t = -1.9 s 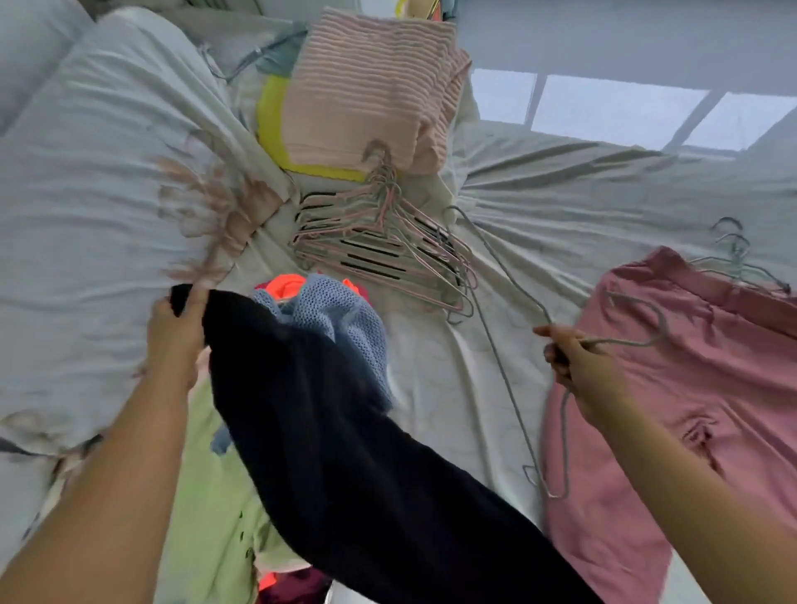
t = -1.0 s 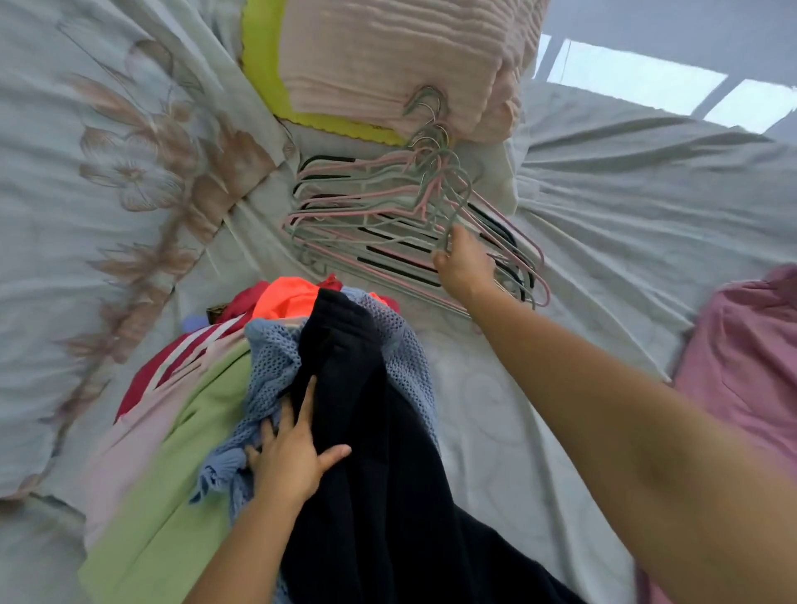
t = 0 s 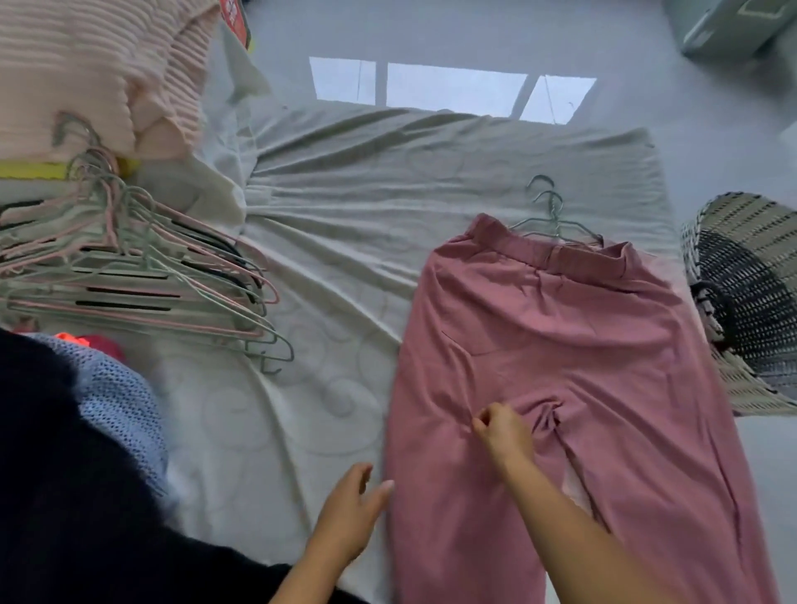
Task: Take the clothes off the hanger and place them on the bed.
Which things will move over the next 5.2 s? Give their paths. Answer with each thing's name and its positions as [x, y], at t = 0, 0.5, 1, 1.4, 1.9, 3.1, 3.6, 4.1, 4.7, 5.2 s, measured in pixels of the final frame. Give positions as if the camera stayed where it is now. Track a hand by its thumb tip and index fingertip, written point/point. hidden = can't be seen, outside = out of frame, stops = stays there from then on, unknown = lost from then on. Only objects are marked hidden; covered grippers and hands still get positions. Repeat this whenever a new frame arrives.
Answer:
dark pink trousers: [560, 392] [494, 485] [470, 519] [471, 550] [474, 598] outside outside outside outside [16, 501]
pale green wire hanger: [554, 230] [478, 336] [450, 366] [425, 456] [455, 479] [681, 417] outside [425, 324] [185, 331] [155, 278]
left hand: [389, 482]/[374, 465] [355, 438]/[341, 445] [335, 511]/[336, 518] [338, 444]/[308, 443] [306, 513]/[308, 513] [120, 603]/outside outside unknown
right hand: [477, 418]/[475, 423] [383, 560]/[388, 560] [462, 361]/[475, 367] [414, 457]/[456, 467] [475, 531]/[476, 512] unknown

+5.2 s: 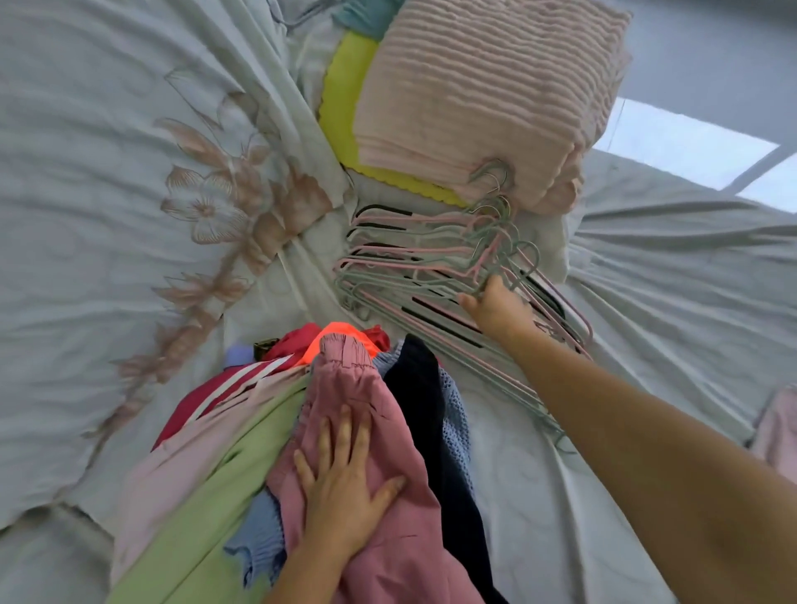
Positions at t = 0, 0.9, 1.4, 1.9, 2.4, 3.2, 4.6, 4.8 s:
light pink lettered sweatshirt: [778, 430] [778, 430] outside outside outside hidden hidden [196, 576]
gray-green wire hanger: outside outside outside [715, 489] [729, 589] outside hidden hidden
left hand: [401, 479]/[362, 427] outside/[683, 564] [756, 592]/outside outside/[508, 559] outside/[563, 562] outside unknown
right hand: [461, 294]/[479, 295] outside outside outside outside unknown

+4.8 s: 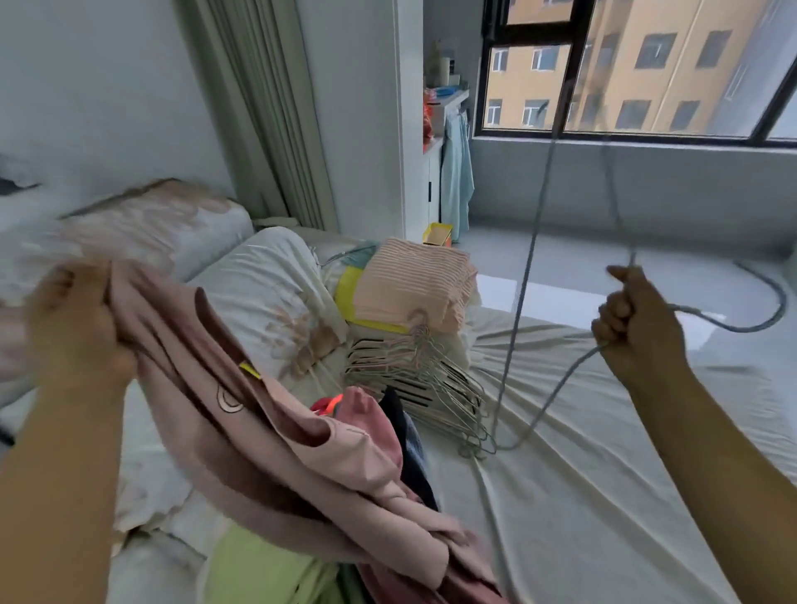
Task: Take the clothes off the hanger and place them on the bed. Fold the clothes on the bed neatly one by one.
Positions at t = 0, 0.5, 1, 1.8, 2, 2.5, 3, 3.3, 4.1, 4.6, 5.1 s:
light pink lettered sweatshirt: [293, 461] [329, 453] [316, 455] [310, 402] [330, 389] [463, 377] [714, 490] [763, 496] outside outside outside
gray-green wire hanger: [579, 299] [436, 378] [403, 372] [409, 370] [409, 370] hidden hidden hidden hidden hidden hidden
left hand: [137, 303]/[146, 305] [345, 394]/[336, 400] [344, 451]/[332, 452] [310, 379]/[321, 380] [319, 322]/[336, 339] [497, 268]/[500, 277] [630, 320]/[620, 328] [600, 354]/[605, 355] [706, 305]/[705, 313] [723, 319]/[742, 328] [760, 300]/[763, 315]
right hand: [626, 272]/[607, 273] [439, 363]/[431, 361] [403, 371]/[408, 370] [355, 411]/[356, 401] [363, 414]/[375, 407] [497, 418]/[490, 398] outside outside outside outside outside

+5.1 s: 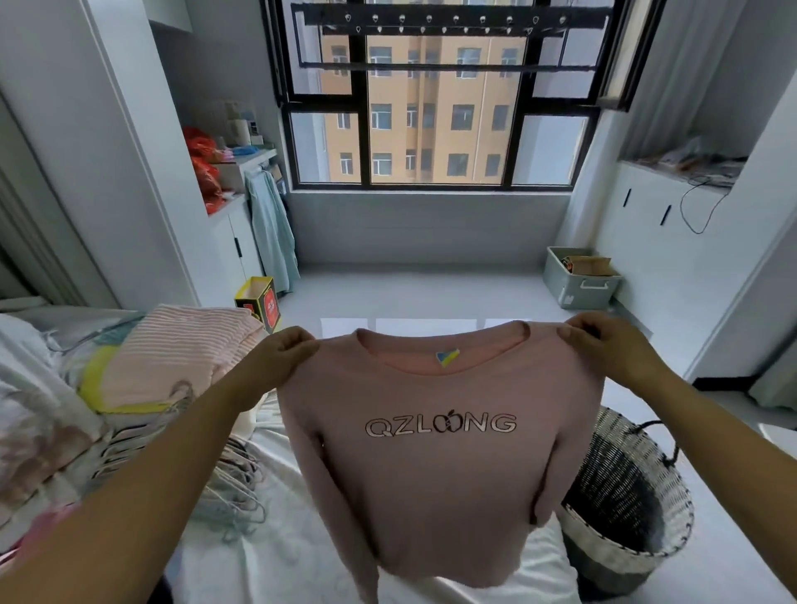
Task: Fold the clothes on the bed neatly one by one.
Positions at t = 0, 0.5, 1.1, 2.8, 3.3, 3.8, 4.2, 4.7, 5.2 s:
light pink lettered sweatshirt: [442, 455] [416, 441] [427, 415] hidden [417, 560] [414, 554] [435, 558] [443, 569] [440, 572]
left hand: [319, 340]/[319, 353] [297, 341]/[291, 344] [306, 330]/[301, 335] unknown
right hand: [558, 326]/[561, 341] [533, 325]/[538, 337] [526, 312]/[529, 322] unknown

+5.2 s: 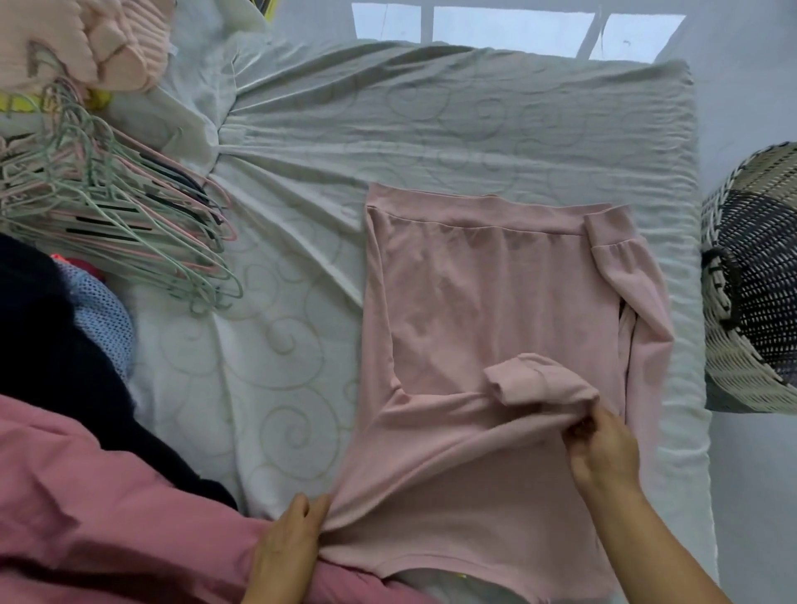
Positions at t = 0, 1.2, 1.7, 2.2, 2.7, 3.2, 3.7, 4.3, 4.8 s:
light pink lettered sweatshirt: [498, 392] [520, 397] [516, 399] [526, 399] [523, 391] [522, 383] [520, 396] [507, 394] [493, 394]
left hand: [320, 514]/[339, 483] [479, 306]/[461, 273] [405, 537]/[395, 478] [419, 584]/[405, 504] [389, 511]/[389, 513] [390, 517]/[385, 504] [359, 496]/[365, 512] [514, 517]/[504, 496] [586, 446]/[594, 430]
right hand: [584, 395]/[582, 395] [708, 449]/[665, 402] [686, 382]/[684, 372] [754, 332]/[753, 333] [610, 186]/[610, 185] [494, 376]/[491, 376] [483, 394]/[488, 407] [632, 432]/[643, 429] [616, 354]/[594, 361]

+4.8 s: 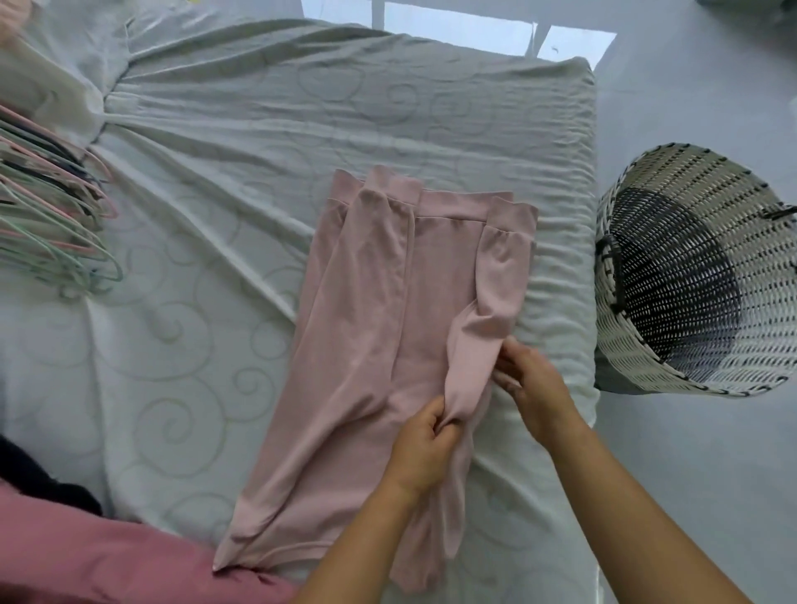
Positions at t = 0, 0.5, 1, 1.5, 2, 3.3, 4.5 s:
light pink lettered sweatshirt: [398, 380] [367, 365] [358, 369] [379, 383] [379, 371] [365, 379] [354, 359]
left hand: [462, 424]/[472, 408] [388, 407]/[391, 382] [392, 475]/[382, 464] [415, 553]/[423, 530] [401, 423]/[400, 423] [305, 337]/[328, 355] [161, 273]/[188, 291]
right hand: [499, 333]/[484, 342] [450, 220]/[467, 212] [424, 357]/[419, 343] [444, 343]/[441, 333] [431, 247]/[445, 232] [405, 542]/[412, 544] [319, 528]/[324, 481]

